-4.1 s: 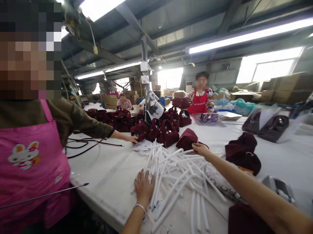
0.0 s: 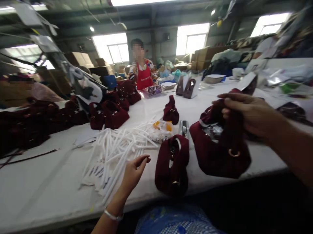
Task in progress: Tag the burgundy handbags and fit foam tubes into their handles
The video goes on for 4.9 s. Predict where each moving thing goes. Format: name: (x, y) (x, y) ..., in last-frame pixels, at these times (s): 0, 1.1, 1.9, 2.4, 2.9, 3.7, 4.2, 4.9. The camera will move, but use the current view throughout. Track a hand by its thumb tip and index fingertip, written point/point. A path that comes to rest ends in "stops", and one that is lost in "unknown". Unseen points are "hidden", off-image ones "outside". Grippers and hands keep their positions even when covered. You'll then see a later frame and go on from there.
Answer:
burgundy handbag: (220, 144) (128, 159) (132, 176) (143, 174) (147, 174) (140, 177) (141, 176) (144, 168)
burgundy handbag: (172, 166) (172, 166) (172, 166) (172, 166) (172, 166) (175, 166) (207, 168) (215, 175)
left hand: (148, 159)/(149, 156) (88, 188)/(97, 169) (125, 205)/(114, 189) (118, 170)/(118, 163) (125, 162)/(126, 158) (122, 168)/(122, 161) (124, 174)/(122, 164) (191, 163)/(194, 147)
right hand: (222, 102)/(219, 98) (49, 149)/(28, 130) (126, 152)/(101, 163) (151, 152)/(137, 154) (147, 149)/(141, 143) (183, 148)/(180, 147) (208, 144)/(212, 147) (222, 156)/(223, 142)

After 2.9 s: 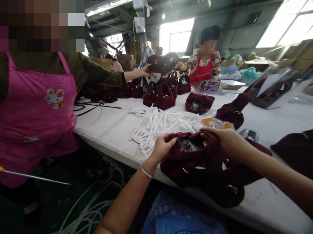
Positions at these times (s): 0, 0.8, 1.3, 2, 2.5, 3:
burgundy handbag: (191, 160) (182, 158) (183, 158) (200, 151) stops
burgundy handbag: (228, 182) (226, 172) (290, 204) (305, 220) (281, 209) (281, 207)
left hand: (178, 138)/(177, 135) (174, 141)/(172, 135) (175, 146)/(172, 138) (284, 179)/(306, 162) outside outside
right hand: (204, 136)/(197, 128) (274, 155)/(261, 152) outside outside outside outside

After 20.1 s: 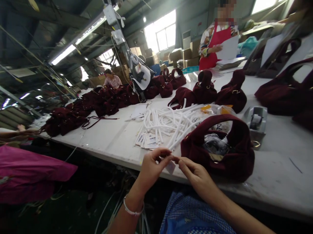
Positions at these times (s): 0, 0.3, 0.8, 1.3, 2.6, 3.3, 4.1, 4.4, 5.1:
burgundy handbag: (218, 151) (218, 151) (213, 150) (212, 157) (218, 155) (214, 157) (217, 155) stops
white hang tag with string: (171, 166) (183, 174) (219, 178) (224, 206) (200, 182) (192, 188) (206, 192) (205, 189) (195, 182)
left hand: (173, 156)/(171, 153) (189, 176)/(192, 175) (191, 141)/(193, 135) (196, 159)/(192, 152) (194, 161)/(189, 153) (193, 173)/(193, 171) (200, 183)/(201, 180) (200, 181)/(202, 178) (198, 170)/(198, 167)
right hand: (178, 161)/(171, 158) (189, 161)/(185, 159) (208, 155)/(205, 152) (202, 162)/(198, 158) (196, 163)/(197, 163) (223, 181)/(217, 172) (210, 183)/(209, 175) (206, 186)/(204, 180) (205, 177)/(204, 174)

